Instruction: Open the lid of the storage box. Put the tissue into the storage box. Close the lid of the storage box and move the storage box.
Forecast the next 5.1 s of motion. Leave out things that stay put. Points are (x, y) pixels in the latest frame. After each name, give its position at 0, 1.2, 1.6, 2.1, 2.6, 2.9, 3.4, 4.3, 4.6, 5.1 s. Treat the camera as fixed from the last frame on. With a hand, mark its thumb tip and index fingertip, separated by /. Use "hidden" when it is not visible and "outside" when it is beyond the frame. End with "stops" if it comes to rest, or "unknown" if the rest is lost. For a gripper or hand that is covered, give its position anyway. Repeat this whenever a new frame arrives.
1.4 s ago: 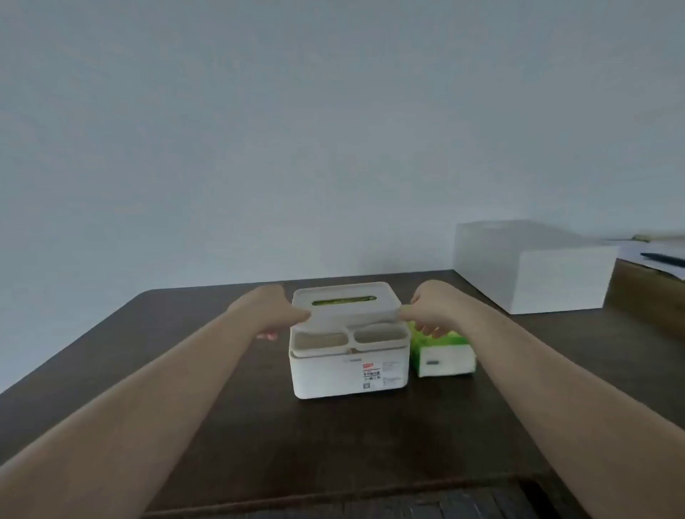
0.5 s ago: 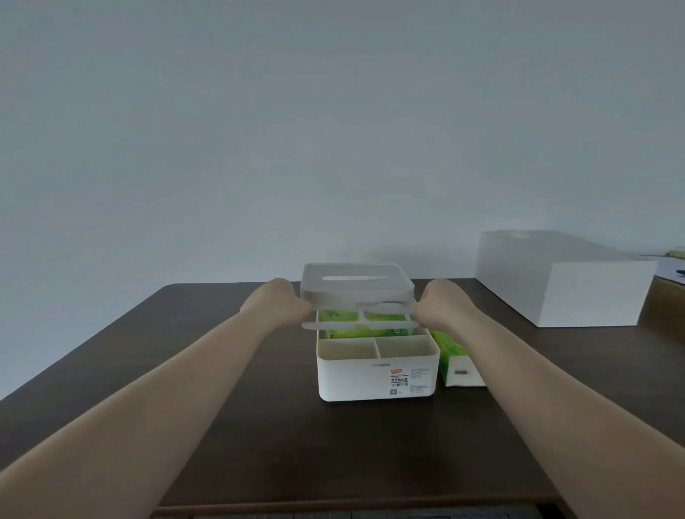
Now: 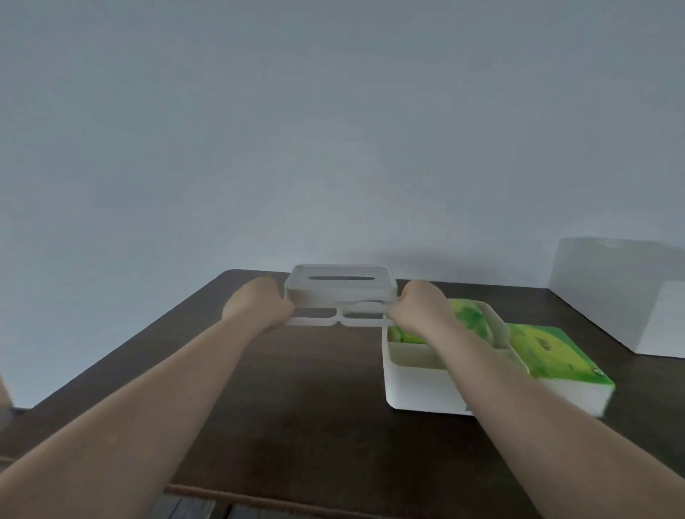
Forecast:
white slotted lid: (340, 293) (301, 338) (304, 338) (304, 338) (304, 338) (304, 338) (304, 338) (304, 338) (290, 336) (299, 336)
green tissue pack: (455, 322) (455, 322) (455, 322) (449, 321) (445, 252) (414, 263) (383, 294) (398, 298) stops
green tissue pack: (557, 364) (557, 364) (557, 364) (549, 363) (550, 361) (531, 283) (456, 286) (441, 322) stops
left hand: (289, 291)/(274, 311) (265, 327)/(260, 325) (360, 296)/(357, 309) (398, 317)/(399, 322) (403, 235)/(402, 249) (385, 259)/(388, 266) (377, 298)/(372, 306) (264, 315)/(258, 312) (256, 331)/(254, 331) (260, 329)/(253, 321)
right hand: (400, 307)/(406, 314) (353, 332)/(351, 338) (475, 283)/(468, 278) (514, 319)/(545, 324) (535, 360)/(552, 324) (519, 302)/(540, 254) (455, 317)/(436, 262) (366, 292)/(359, 286) (314, 327)/(317, 309) (328, 338)/(333, 328)

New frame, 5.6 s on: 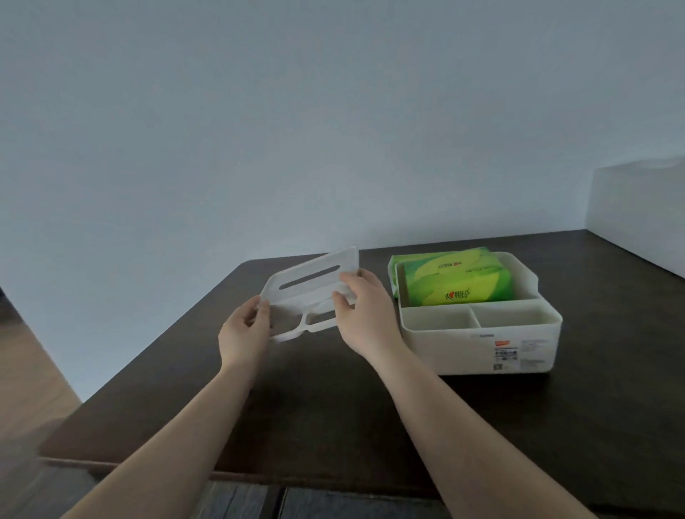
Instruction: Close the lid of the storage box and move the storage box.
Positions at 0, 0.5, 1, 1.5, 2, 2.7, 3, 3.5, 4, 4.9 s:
white slotted lid: (310, 291) (430, 250) (465, 268) (461, 282) (463, 283) (463, 287) (463, 286) (469, 287) (470, 286) (566, 225)
white storage box: (473, 324) (473, 324) (473, 324) (473, 324) (473, 324) (475, 336) (476, 336) (481, 340) (482, 337) (574, 257)
green tissue pack: (455, 280) (455, 280) (455, 280) (455, 280) (455, 280) (461, 271) (462, 271) (468, 273) (471, 273) (570, 212)
left hand: (265, 301)/(265, 297) (366, 255)/(382, 252) (408, 264)/(403, 248) (407, 284)/(408, 269) (387, 249)/(381, 246) (399, 269)/(412, 259) (399, 257)/(404, 279) (432, 315)/(436, 301) (398, 324)/(409, 338) (502, 249)/(502, 259)
right hand: (339, 288)/(342, 270) (483, 247)/(484, 228) (524, 271)/(530, 251) (512, 283)/(522, 259) (523, 239)/(521, 240) (512, 256)/(490, 263) (513, 257)/(510, 246) (511, 303)/(509, 289) (554, 318)/(551, 336) (638, 254)/(627, 258)

